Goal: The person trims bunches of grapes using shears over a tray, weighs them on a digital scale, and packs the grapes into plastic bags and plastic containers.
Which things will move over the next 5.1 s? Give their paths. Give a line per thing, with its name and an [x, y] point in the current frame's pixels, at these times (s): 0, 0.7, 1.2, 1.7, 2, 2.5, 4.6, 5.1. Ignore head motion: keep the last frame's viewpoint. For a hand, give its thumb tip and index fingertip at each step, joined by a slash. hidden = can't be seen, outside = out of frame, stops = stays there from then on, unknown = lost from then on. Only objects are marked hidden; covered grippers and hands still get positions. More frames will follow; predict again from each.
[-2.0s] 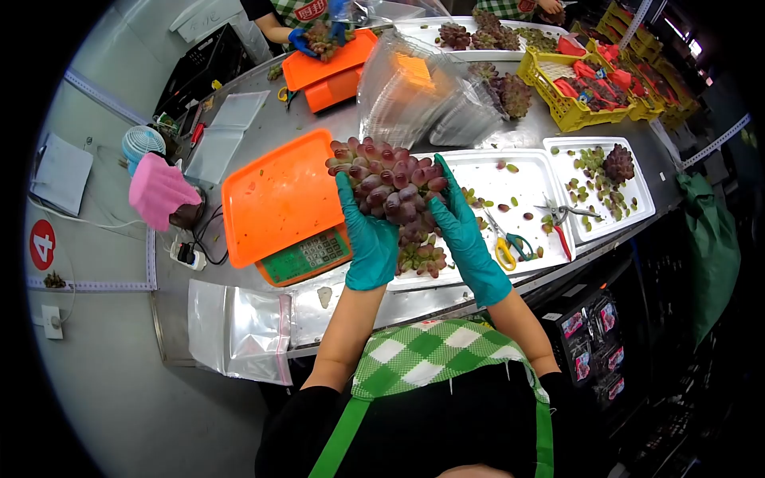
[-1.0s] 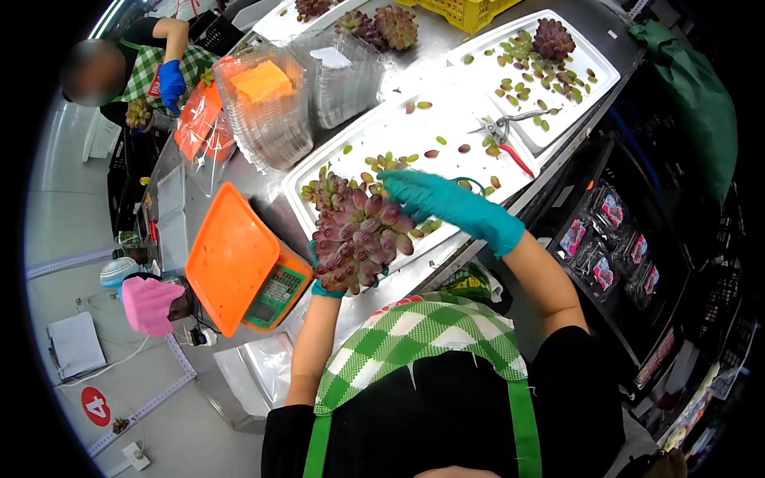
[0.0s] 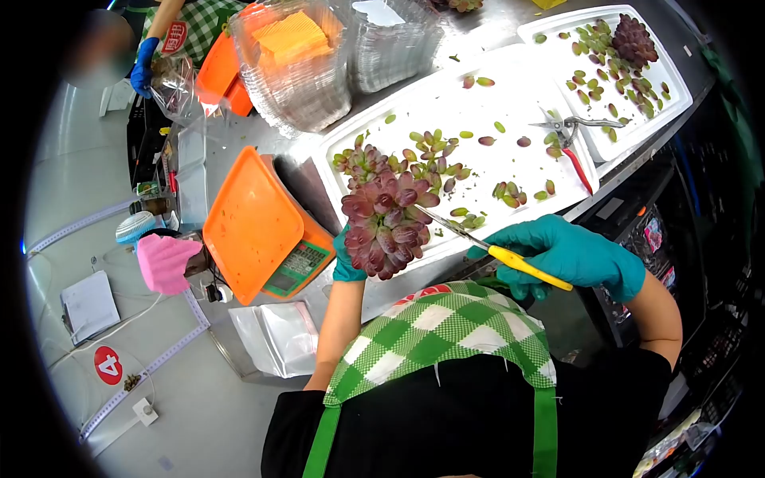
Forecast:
large bunch of purple grapes: [386, 222] [381, 228] [379, 224] [382, 224] [390, 226] [418, 206] hidden hidden
yellow and green handled scissors: [493, 250] [454, 264] [457, 255] [456, 251] [454, 243] [483, 227] [480, 240] [495, 220]
left hand: [339, 204]/[373, 183] [345, 205]/[376, 186] [356, 208]/[384, 189] [362, 208]/[387, 191] [360, 206]/[383, 190] [376, 184]/[394, 172] unknown
right hand: [505, 275]/[483, 257] [475, 290]/[464, 263] [479, 280]/[484, 317] [466, 273]/[488, 316] [474, 260]/[457, 282] [508, 228]/[485, 250] [521, 248]/[519, 256] [524, 227]/[511, 227]

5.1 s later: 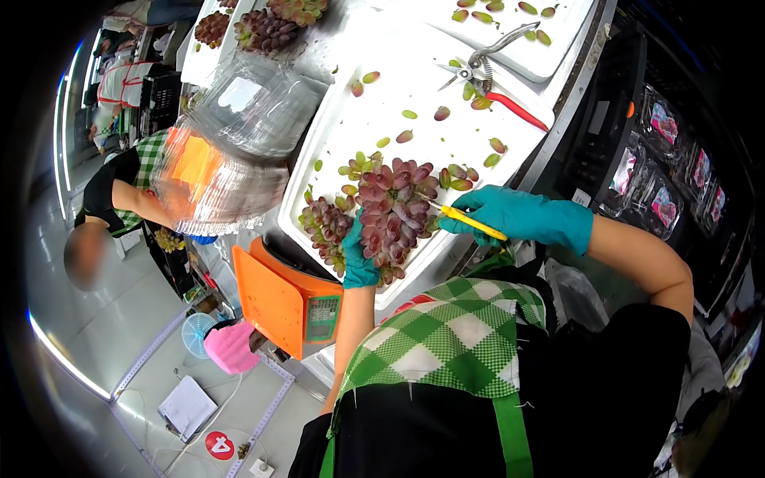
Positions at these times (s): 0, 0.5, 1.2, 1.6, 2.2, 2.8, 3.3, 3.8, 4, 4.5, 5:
large bunch of purple grapes: hidden [382, 212] [379, 216] [381, 210] [334, 222] [264, 329] [286, 323] [266, 321] stops
yellow and green handled scissors: [449, 213] [446, 218] [438, 206] [437, 197] [455, 197] [420, 254] [400, 279] [397, 276] [403, 261] [424, 207] [432, 204]
right hand: [448, 228]/[452, 223] [440, 233]/[447, 246] [426, 207]/[435, 246] [429, 200]/[430, 230] [441, 213]/[444, 219] [405, 281]/[409, 275] [385, 305]/[391, 296] [382, 301]/[389, 295] [388, 288]/[393, 271] [434, 219]/[403, 194] [347, 382]/[335, 379]

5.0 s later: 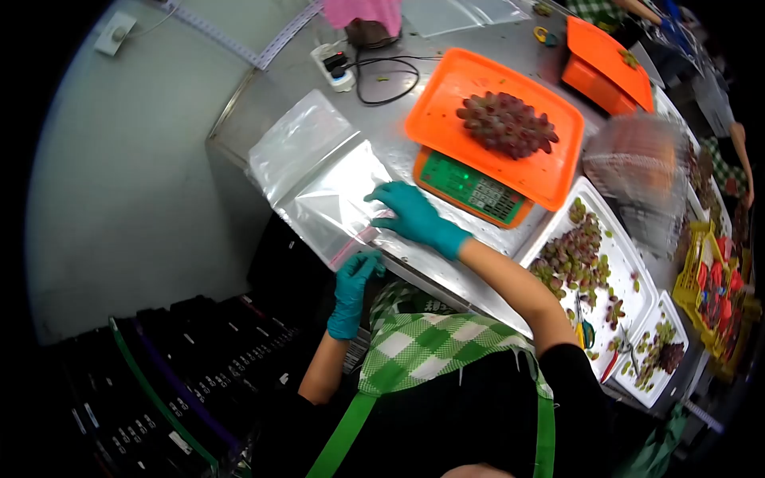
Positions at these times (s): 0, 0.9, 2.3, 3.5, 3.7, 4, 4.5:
clear plastic bag: [325, 182] [309, 177] [364, 199] [544, 194] [579, 152] [614, 198] [670, 189]
left hand: [373, 261]/[378, 255] [335, 215]/[319, 200] [342, 238]/[350, 215] [500, 250]/[525, 208] [561, 295]/[598, 279] [574, 314]/[610, 291] [572, 262]/[593, 233]
right hand: [378, 225]/[374, 200] [324, 183]/[330, 178] [361, 264]/[357, 199] [521, 292]/[533, 271] [568, 227]/[579, 203] [677, 185]/[652, 148] [713, 181]/[718, 161]

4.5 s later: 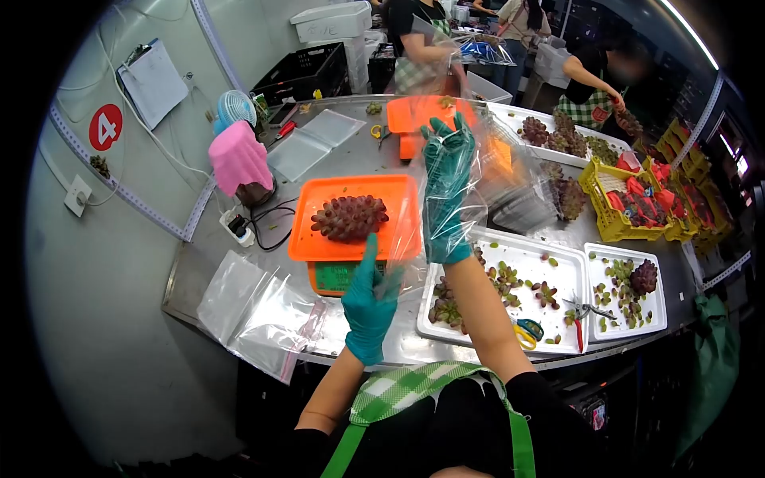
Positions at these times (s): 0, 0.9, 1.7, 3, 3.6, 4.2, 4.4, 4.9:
large bunch of purple grapes: [350, 219] [350, 219] [350, 217] [500, 277] hidden hidden hidden hidden
yellow and green handled scissors: [525, 331] [525, 331] [525, 331] [525, 331] [525, 331] [519, 327] [531, 326] [574, 298]
clear plastic bag: [440, 173] [337, 167] [320, 154] [431, 233] hidden hidden hidden hidden
left hand: [393, 270]/[378, 241] [355, 251]/[334, 237] [336, 185]/[354, 193] [476, 255]/[507, 249] unknown
right hand: [421, 141]/[458, 119] [318, 234]/[312, 186] [367, 211]/[368, 217] [521, 268]/[545, 255] [586, 255]/[568, 265] [527, 330]/[531, 317] [533, 329]/[538, 313] [584, 303]/[581, 270]

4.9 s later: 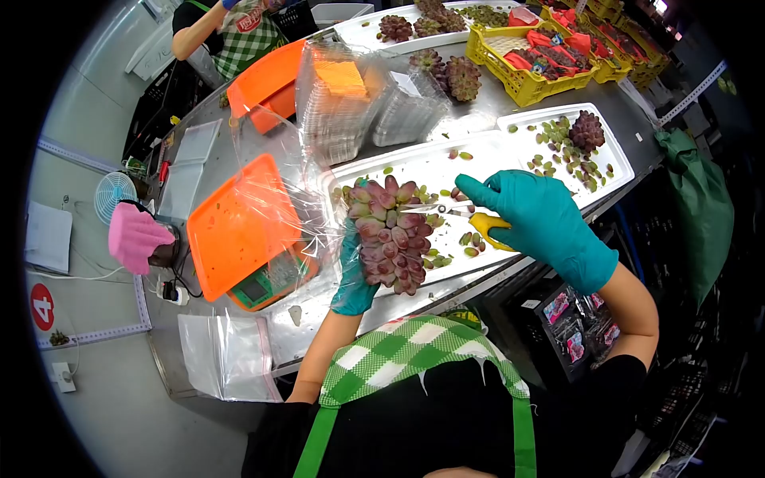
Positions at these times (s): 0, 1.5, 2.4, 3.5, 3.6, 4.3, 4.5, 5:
large bunch of purple grapes: hidden [430, 239] [431, 238] [394, 155] [390, 151] [409, 161] [427, 169] [487, 187]
yellow and green handled scissors: [476, 217] [505, 234] [507, 195] [492, 223] [486, 226] [476, 229] [476, 237] [476, 237]
clear plastic bag: hidden [324, 206] [326, 203] [301, 158] [297, 154] [287, 169] [297, 164] [379, 53]
right hand: [492, 221]/[464, 184] [517, 244]/[521, 226] [514, 212]/[513, 191] [468, 243]/[470, 219] [479, 231]/[483, 208] [466, 254]/[468, 228] [470, 209]/[499, 165] [524, 183]/[490, 159]

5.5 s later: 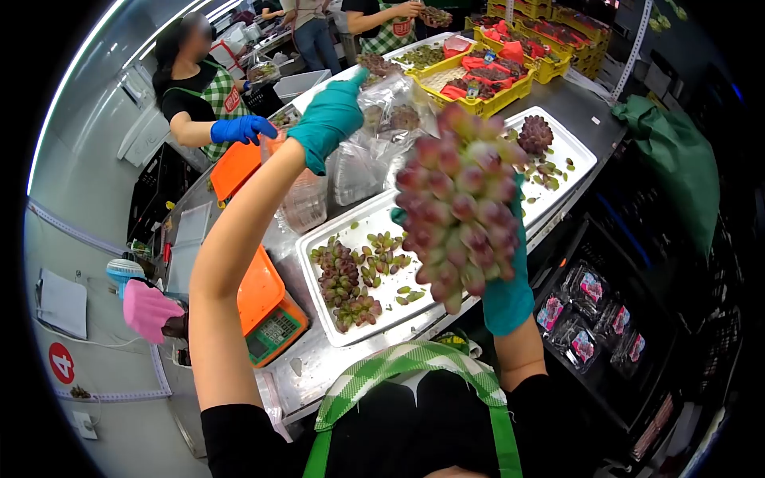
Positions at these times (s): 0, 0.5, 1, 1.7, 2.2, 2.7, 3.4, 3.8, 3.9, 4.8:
large bunch of purple grapes: [460, 203] [414, 226] [431, 224] [439, 175] [400, 156] [256, 274] [248, 290] [264, 291] [259, 285] [256, 322]
clear plastic bag: [377, 125] [418, 163] [433, 161] [445, 157] [414, 168] [297, 275] [251, 311] [285, 317] [286, 286] [261, 317]
left hand: [353, 108]/[362, 74] [403, 144]/[399, 147] [429, 187]/[434, 152] [457, 261]/[482, 216] [387, 310]/[396, 267] [242, 277]/[254, 246] [238, 294]/[241, 265] [244, 303]/[253, 270] [235, 304]/[243, 271] [232, 346]/[242, 309]
right hand: [512, 171]/[446, 154] [435, 213]/[425, 190] [451, 202]/[443, 191] [443, 194]/[451, 167] [412, 172]/[421, 138] [291, 300]/[248, 241] [261, 337]/[241, 306] [301, 339]/[270, 326] [308, 263]/[284, 253] [219, 282]/[223, 267]

